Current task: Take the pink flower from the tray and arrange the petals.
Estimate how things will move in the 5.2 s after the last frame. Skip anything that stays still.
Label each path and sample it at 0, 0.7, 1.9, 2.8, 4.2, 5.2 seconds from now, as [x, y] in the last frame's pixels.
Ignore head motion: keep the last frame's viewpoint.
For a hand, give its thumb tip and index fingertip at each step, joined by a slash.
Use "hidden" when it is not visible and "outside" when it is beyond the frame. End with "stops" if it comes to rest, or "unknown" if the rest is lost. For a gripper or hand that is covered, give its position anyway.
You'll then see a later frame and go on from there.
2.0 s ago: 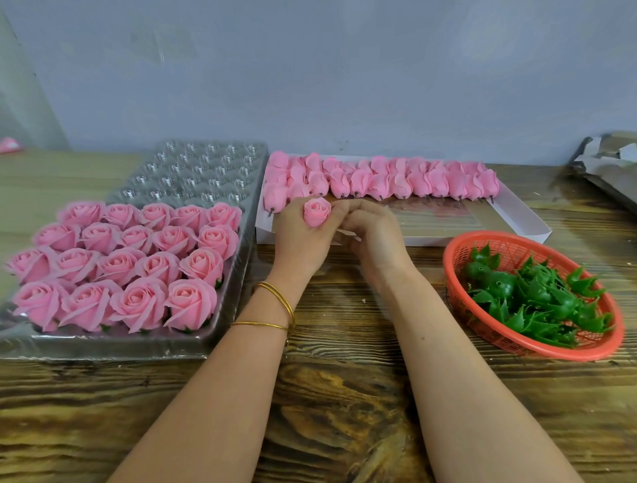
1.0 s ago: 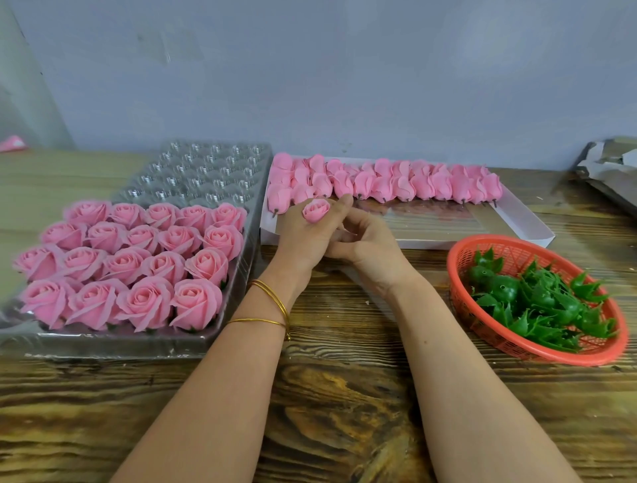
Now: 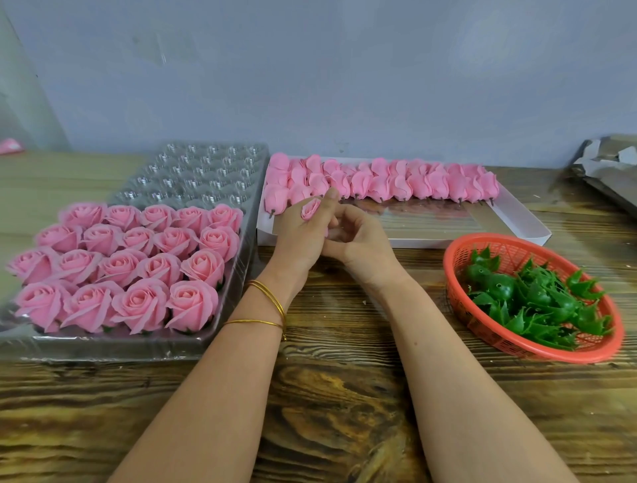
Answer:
left hand: [335, 186]/[338, 218] [339, 190]/[334, 224] [344, 191]/[349, 216] [351, 197]/[350, 216] [350, 208]/[349, 214] [341, 205]/[338, 226]
right hand: [310, 248]/[312, 220] [314, 249]/[308, 225] [313, 248]/[312, 221] [318, 250]/[311, 218] [318, 249]/[312, 219] [341, 207]/[339, 214]

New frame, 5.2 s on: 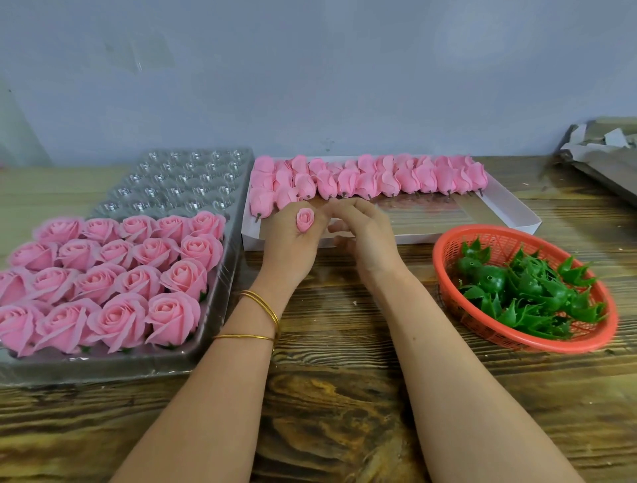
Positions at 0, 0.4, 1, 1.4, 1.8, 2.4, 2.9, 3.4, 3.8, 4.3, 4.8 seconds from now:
pink rose head: [305, 219] [308, 226] [308, 232] [301, 218] stops
left hand: [326, 205]/[324, 227] [334, 211]/[335, 223] [339, 214]/[345, 228] [323, 193]/[322, 224] [327, 195]/[332, 215] [327, 196]/[324, 225] [330, 196]/[338, 213] [322, 192]/[327, 222] [334, 196]/[335, 218] [315, 186]/[326, 221] [332, 196]/[333, 218]
right hand: [325, 207]/[323, 215] [307, 215]/[315, 224] [305, 225]/[313, 218] [331, 215]/[316, 213] [302, 253]/[301, 220] [305, 256]/[295, 230] [301, 247]/[295, 217] [302, 254]/[299, 223] [304, 248]/[300, 220] [301, 254]/[300, 226] [306, 247]/[299, 224]

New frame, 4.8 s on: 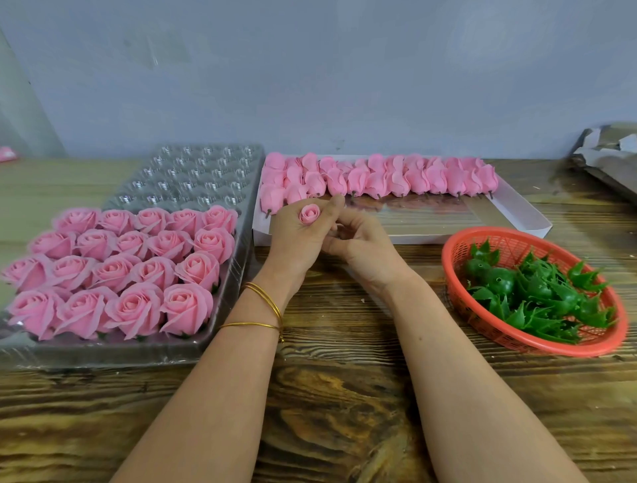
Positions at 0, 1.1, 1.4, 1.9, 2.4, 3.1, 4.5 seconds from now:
left hand: [344, 194]/[344, 216] [341, 189]/[344, 208] [336, 204]/[340, 224] [345, 202]/[346, 224] [349, 199]/[358, 209] [330, 190]/[329, 221] [334, 188]/[336, 217]
right hand: [316, 244]/[309, 221] [325, 236]/[318, 217] [325, 205]/[332, 210] [317, 214]/[329, 214] [318, 215]/[320, 212] [340, 212]/[328, 209] [309, 247]/[315, 225]

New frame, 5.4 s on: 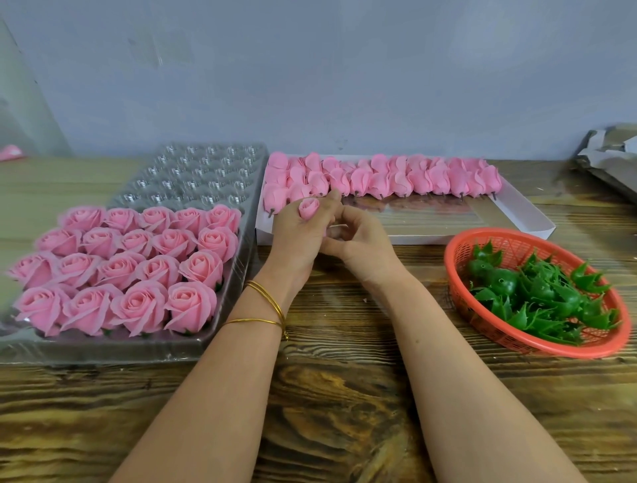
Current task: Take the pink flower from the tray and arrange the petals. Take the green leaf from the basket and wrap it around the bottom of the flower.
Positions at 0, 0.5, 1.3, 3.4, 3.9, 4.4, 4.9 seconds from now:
pink rose head: [309, 208] [311, 209] [317, 225] [310, 215] stops
green plastic leaf calyx: [487, 256] [487, 256] [487, 256] hidden hidden hidden [424, 188]
left hand: [339, 192]/[341, 209] [339, 193]/[344, 209] [345, 205]/[347, 224] [331, 190]/[318, 232] [329, 190]/[315, 232] [330, 190]/[318, 231] [323, 191]/[327, 228]
right hand: [310, 244]/[310, 223] [330, 232]/[325, 216] [318, 219]/[321, 199] unknown

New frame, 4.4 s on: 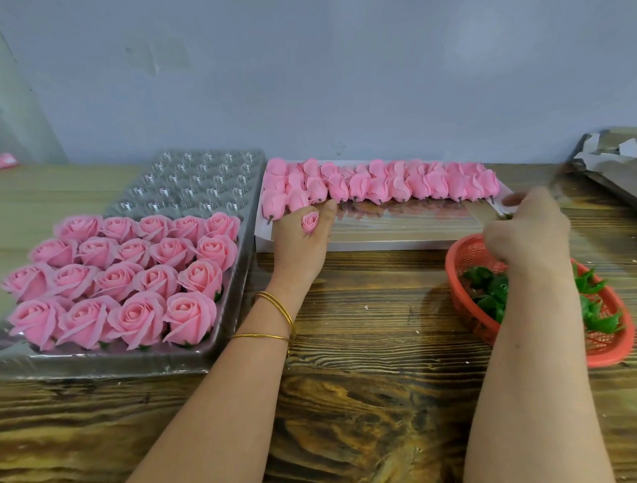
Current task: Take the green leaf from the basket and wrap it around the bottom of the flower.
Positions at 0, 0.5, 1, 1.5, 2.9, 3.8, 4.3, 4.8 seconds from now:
pink rose head: [310, 221] [309, 220] [297, 215] [306, 225] [311, 226] [315, 229] stops
green plastic leaf calyx: hidden [424, 194] [351, 236] [334, 245] [323, 240] stops
left hand: [330, 197]/[317, 238] [322, 198]/[327, 235] [307, 191]/[324, 221] [308, 186]/[327, 220] [311, 190]/[325, 224] [316, 189]/[330, 226] stops
right hand: [497, 227]/[506, 202] [402, 201]/[413, 169] [338, 247]/[341, 223] [321, 259]/[329, 229] [331, 247]/[316, 234] [314, 254]/[320, 234] [333, 249]/[318, 234] [324, 257]/[325, 234]

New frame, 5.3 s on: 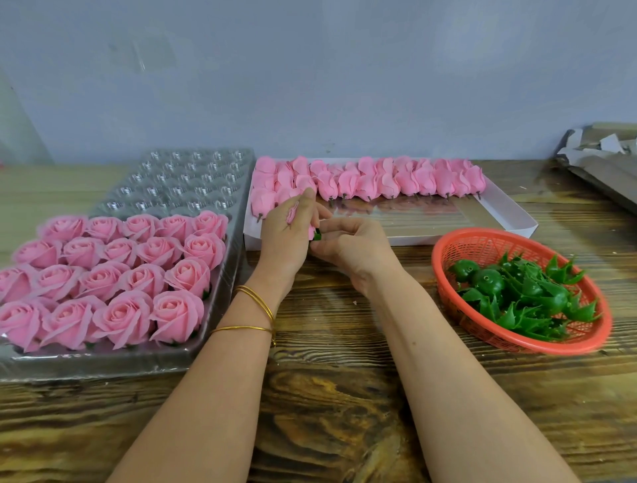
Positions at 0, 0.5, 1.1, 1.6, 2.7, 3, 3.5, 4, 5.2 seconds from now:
right hand: [309, 252]/[309, 231] [312, 249]/[312, 230] [316, 239]/[316, 228] [311, 238]/[309, 226] [313, 245]/[308, 231] [317, 244]/[311, 231] [313, 247]/[305, 229] [314, 252]/[309, 234] [314, 244]/[309, 237]

